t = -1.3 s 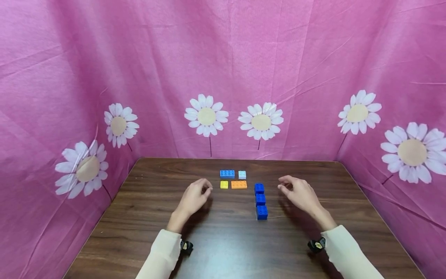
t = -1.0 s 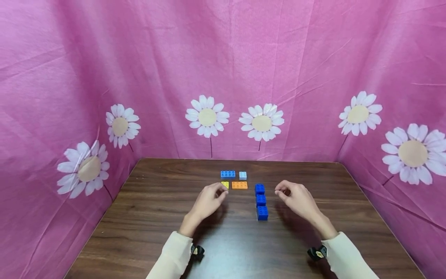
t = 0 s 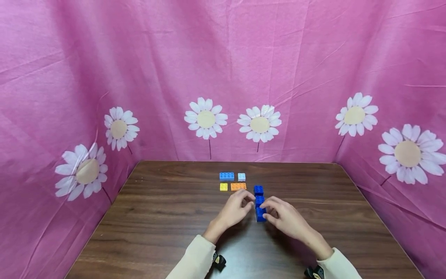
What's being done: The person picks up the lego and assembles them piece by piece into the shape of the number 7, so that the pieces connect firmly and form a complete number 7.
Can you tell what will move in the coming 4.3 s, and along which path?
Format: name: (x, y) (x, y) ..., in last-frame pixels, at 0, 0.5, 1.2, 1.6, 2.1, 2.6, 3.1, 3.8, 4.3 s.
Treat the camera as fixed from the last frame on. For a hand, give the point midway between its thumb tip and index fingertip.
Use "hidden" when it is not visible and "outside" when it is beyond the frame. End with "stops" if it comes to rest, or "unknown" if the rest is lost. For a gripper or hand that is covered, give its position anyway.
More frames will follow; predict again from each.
dark blue square lego block: (261, 215) (262, 216) (263, 217) (263, 217) (262, 212) (257, 203) (250, 198) (241, 199) (240, 202)
dark blue square lego block: (259, 201) (260, 202) (256, 207) (253, 207) (246, 210) (242, 210) (240, 211) stops
left hand: (259, 203) (264, 206) (261, 209) (259, 211) (251, 213) (248, 213) stops
right hand: (267, 215) (268, 221) (267, 218) (267, 219) (264, 213) (259, 204) (251, 200) (243, 200) (242, 203)

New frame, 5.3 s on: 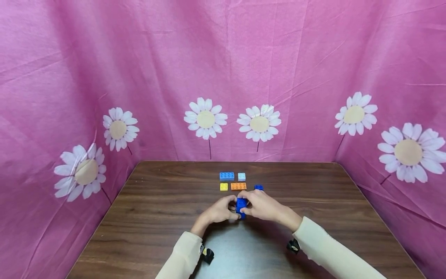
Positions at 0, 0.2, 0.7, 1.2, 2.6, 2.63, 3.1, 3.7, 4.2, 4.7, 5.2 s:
left hand: (245, 215) (245, 215) (246, 213) (245, 214) (246, 212) (246, 211) (247, 205) (246, 206) (249, 203) stops
right hand: (243, 207) (243, 206) (242, 209) (242, 208) (242, 207) (242, 207) (243, 207) (261, 188) (261, 188) (261, 193) (261, 193)

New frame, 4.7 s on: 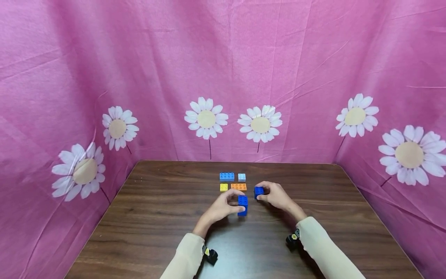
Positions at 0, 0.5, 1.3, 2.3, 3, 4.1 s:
dark blue square lego block: (259, 192) (259, 192) (258, 192) (253, 188) (246, 192) (244, 198)
right hand: (261, 194) (261, 194) (260, 193) (253, 191) (247, 195) (245, 200)

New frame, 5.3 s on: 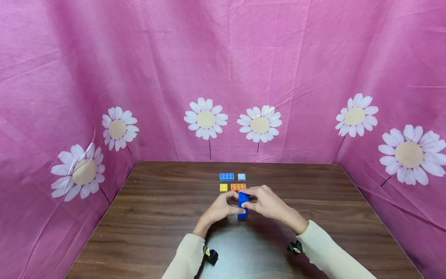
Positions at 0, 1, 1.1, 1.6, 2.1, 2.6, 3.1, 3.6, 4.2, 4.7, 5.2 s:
orange rectangular lego brick: (238, 187) (238, 187) (238, 187) (238, 187) (238, 187) (238, 187) (238, 187) (238, 187) (244, 188) (247, 190) (249, 189)
left hand: (248, 209) (248, 208) (248, 208) (248, 208) (248, 208) (248, 208) (246, 208) (248, 208) (252, 207) (253, 202) (255, 202)
right hand: (245, 200) (245, 200) (245, 200) (245, 200) (245, 199) (247, 199) (252, 186) (249, 192) (253, 195) stops

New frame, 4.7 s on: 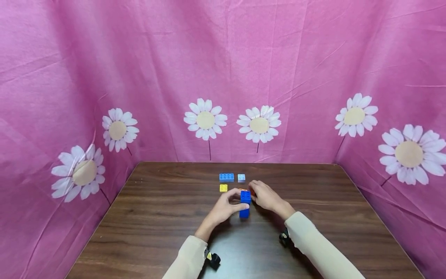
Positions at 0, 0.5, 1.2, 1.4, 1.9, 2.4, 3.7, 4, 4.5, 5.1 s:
orange rectangular lego brick: (246, 190) (248, 189) (251, 187) (252, 186) (252, 180) (247, 182) (245, 189) stops
right hand: (254, 195) (254, 195) (256, 193) (259, 191) (259, 183) (254, 184) (254, 192) stops

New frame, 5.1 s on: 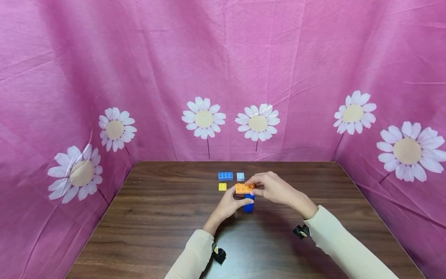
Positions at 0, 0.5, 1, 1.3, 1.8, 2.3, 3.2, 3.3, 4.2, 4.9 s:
dark blue square lego block: (249, 203) (250, 203) (249, 203) (249, 202) (249, 202) (253, 202) (272, 200) stops
dark blue square lego block: (249, 209) (249, 210) (248, 210) (248, 208) (248, 208) (252, 208) (270, 207) stops
dark blue square lego block: (249, 196) (250, 196) (250, 197) (249, 196) (249, 197) (251, 196) (271, 195) stops
orange rectangular lego brick: (245, 188) (245, 188) (245, 188) (244, 188) (245, 188) (249, 188) (269, 185) stops
left hand: (257, 194) (256, 195) (256, 195) (256, 195) (256, 195) (260, 195) (255, 203) (253, 203) (240, 201) (223, 180)
right hand: (253, 191) (253, 191) (254, 191) (254, 191) (253, 191) (256, 191) (277, 189) (278, 188) (275, 185) (235, 197)

